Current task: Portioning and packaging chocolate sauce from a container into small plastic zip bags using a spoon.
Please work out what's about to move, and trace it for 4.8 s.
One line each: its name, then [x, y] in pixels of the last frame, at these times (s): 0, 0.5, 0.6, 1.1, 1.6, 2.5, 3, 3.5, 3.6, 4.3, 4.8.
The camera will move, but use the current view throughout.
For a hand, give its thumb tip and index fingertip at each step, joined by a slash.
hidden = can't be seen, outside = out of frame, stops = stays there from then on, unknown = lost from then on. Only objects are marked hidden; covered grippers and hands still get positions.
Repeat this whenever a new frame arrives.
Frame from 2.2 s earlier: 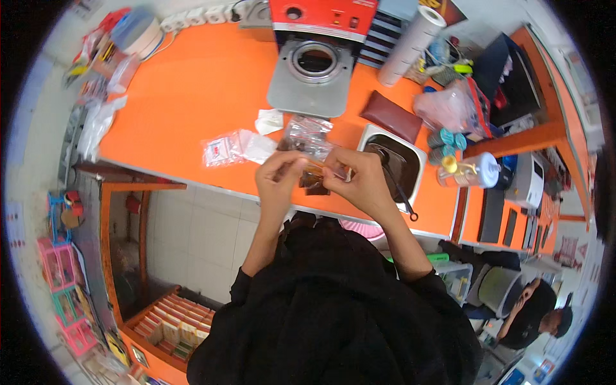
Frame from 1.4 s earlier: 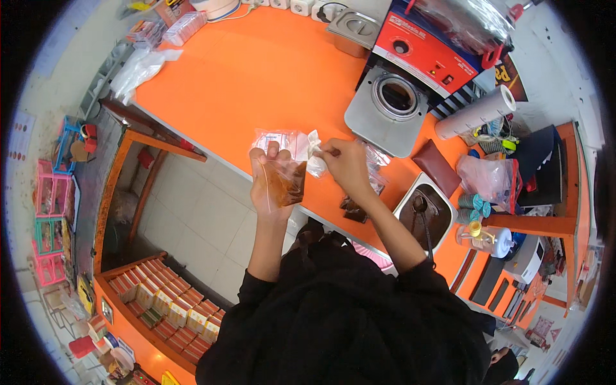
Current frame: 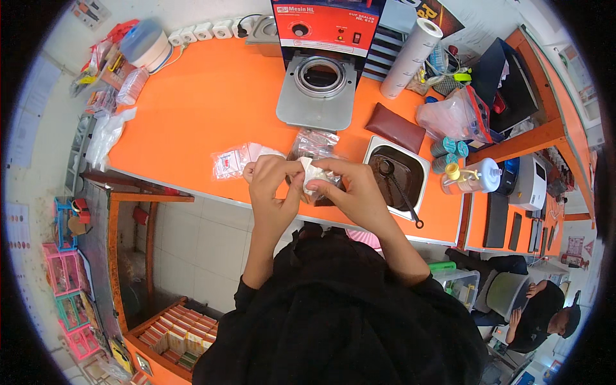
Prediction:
crumpled white tissue: [313, 174] [308, 188] [322, 189] [249, 124] stops
black long-handled spoon: [400, 192] [400, 192] [400, 192] [400, 192] [400, 192] [400, 192] [400, 192] [400, 192] [400, 192] [397, 189] [386, 201]
small clear zip bag: [300, 183] [279, 190] [216, 183] [276, 202] [327, 174] stops
small clear zip bag: hidden hidden hidden hidden hidden [347, 179] [353, 211] [364, 207] [364, 205] [353, 207] [337, 194]
left hand: [304, 174]/[300, 172] [259, 175]/[258, 175] [210, 180]/[209, 180] [265, 194]/[267, 195] [270, 167]/[268, 159] [322, 181]/[319, 177] [358, 209]/[353, 216] [365, 205]/[358, 212] [356, 204]/[353, 201] [357, 219]/[362, 193] [345, 210]/[340, 179]
right hand: [312, 181]/[315, 175] [310, 191]/[314, 186] [311, 187]/[315, 186] [266, 140]/[270, 138] [317, 221]/[307, 204] [355, 196]/[352, 195] [357, 214]/[359, 219] [365, 216]/[366, 216] [374, 212]/[380, 210] [399, 203]/[406, 198] [410, 211]/[406, 204]

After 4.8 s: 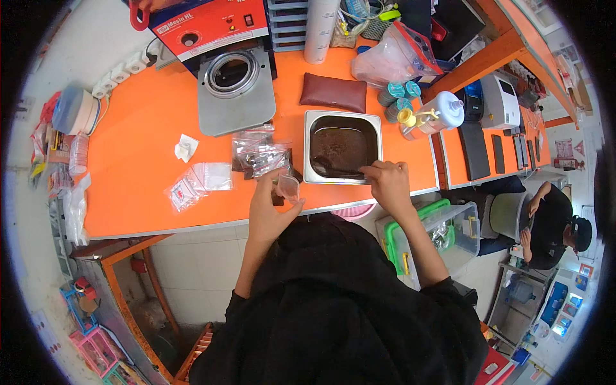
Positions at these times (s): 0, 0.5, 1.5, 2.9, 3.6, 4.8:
black long-handled spoon: [346, 171] [359, 170] [371, 159] [377, 149] [353, 158] [353, 158]
small clear zip bag: [287, 188] [289, 164] [319, 145] [343, 132] [339, 145] [275, 188]
left hand: [301, 201]/[284, 172] [301, 176]/[287, 143] [325, 155]/[310, 128] [352, 142]/[335, 109] [350, 157]/[331, 120] [265, 186]/[265, 185]
right hand: [374, 175]/[366, 169] [379, 187]/[375, 184] [388, 183]/[385, 179] [406, 183]/[406, 167] [354, 161]/[362, 147] [343, 196]/[344, 193]

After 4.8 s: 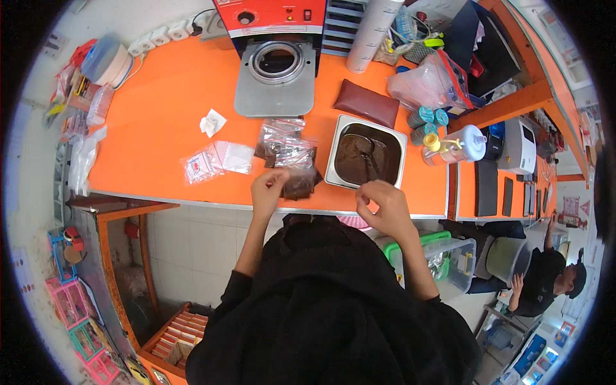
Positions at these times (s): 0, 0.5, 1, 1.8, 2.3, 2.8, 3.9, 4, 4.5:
small clear zip bag: hidden hidden [245, 152] [311, 174] [303, 171] hidden [336, 197] [327, 195] [281, 179]
left hand: [285, 178]/[285, 176] [244, 162]/[238, 159] [249, 164]/[247, 155] [232, 161]/[232, 159] [301, 181]/[299, 180] [266, 211]/[265, 216] [343, 212]/[348, 182] [335, 210]/[336, 181] [300, 189]/[280, 160]
right hand: [361, 201]/[363, 199] [339, 209]/[338, 204] [323, 191]/[319, 183] [328, 166]/[330, 166] [305, 182]/[307, 181] [270, 207]/[277, 205] [369, 187]/[380, 186] [387, 186]/[399, 187] [397, 193]/[393, 179]

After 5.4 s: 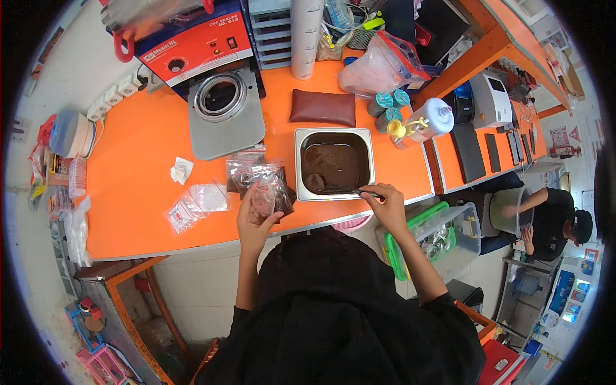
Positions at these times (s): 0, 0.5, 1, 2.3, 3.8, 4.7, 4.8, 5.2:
black long-handled spoon: [346, 190] [365, 177] [379, 154] [360, 175] [353, 172] stops
small clear zip bag: [263, 201] [285, 179] [325, 153] [320, 147] [269, 202] stops
small clear zip bag: hidden hidden hidden hidden [213, 196] [270, 198] [280, 187] [298, 201]
left hand: [279, 213]/[257, 182] [305, 192]/[286, 157] [338, 166]/[325, 133] [336, 159]/[317, 124] [235, 195]/[228, 192] [272, 201]/[267, 200] [282, 203]/[279, 205] [297, 205]/[296, 214]
right hand: [365, 197]/[363, 189] [380, 194]/[380, 188] [402, 178]/[403, 170] [371, 180]/[376, 166] [331, 214]/[333, 214] [284, 203]/[288, 205] [289, 203]/[293, 206] [299, 210]/[302, 216]

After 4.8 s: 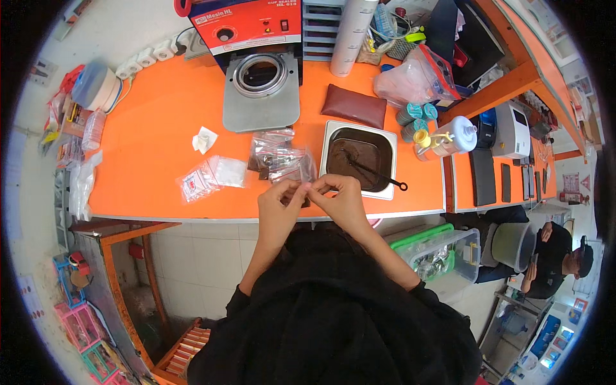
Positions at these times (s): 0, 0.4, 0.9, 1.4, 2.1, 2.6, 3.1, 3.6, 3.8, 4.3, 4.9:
black long-handled spoon: [374, 172] [374, 172] [374, 172] [374, 172] [361, 180] [367, 185] [382, 175] [389, 179] [401, 166] [401, 158] [395, 160]
small clear zip bag: [304, 171] [320, 188] [329, 181] [328, 202] [323, 254] [290, 186] [299, 163] [333, 151] [345, 147] [359, 143] [355, 143]
left hand: [304, 187]/[299, 189] [318, 191]/[314, 201] [313, 189]/[311, 185] [334, 217]/[335, 183] [315, 275]/[346, 234] [304, 209]/[289, 169] [316, 176]/[300, 139] [343, 166]/[334, 131] [355, 164]/[347, 128] [368, 159]/[356, 122] [369, 156]/[355, 120]
right hand: [311, 188]/[313, 192] [319, 196]/[320, 204] [340, 193]/[349, 195] [351, 194]/[360, 187] [381, 184]/[376, 177] [387, 198]/[383, 192] [397, 195]/[394, 191] [401, 200]/[399, 196] [416, 192]/[414, 186] [420, 195]/[424, 178] [412, 195]/[416, 176]

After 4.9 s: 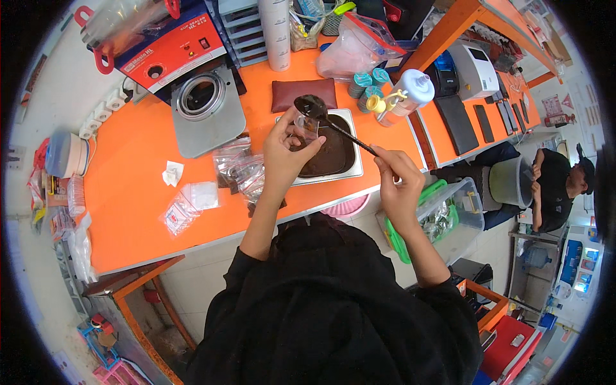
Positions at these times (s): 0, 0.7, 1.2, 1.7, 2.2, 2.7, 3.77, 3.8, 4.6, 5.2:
black long-handled spoon: [349, 136] [337, 146] [329, 152] stops
small clear zip bag: [304, 131] [314, 148] [324, 180] [273, 209] [260, 186] [253, 174] stops
small clear zip bag: hidden hidden hidden hidden hidden [202, 197] [268, 170] [271, 173] [290, 174] [296, 192]
left hand: [322, 140]/[299, 108] [332, 164]/[304, 125] [303, 171]/[304, 169] [255, 209]/[255, 204] [224, 197]/[213, 191] [206, 196]/[204, 190] [246, 186]/[237, 186] [260, 187]/[253, 187] [287, 189]/[281, 198] [307, 203]/[297, 174]
right hand: [378, 165]/[375, 145] [317, 158]/[328, 144] [325, 179]/[332, 176] [346, 186]/[353, 185] [264, 220]/[249, 209] [245, 207]/[236, 190] [278, 183]/[281, 183] [277, 185]/[282, 186] [296, 192]/[304, 192] [308, 188]/[316, 175]

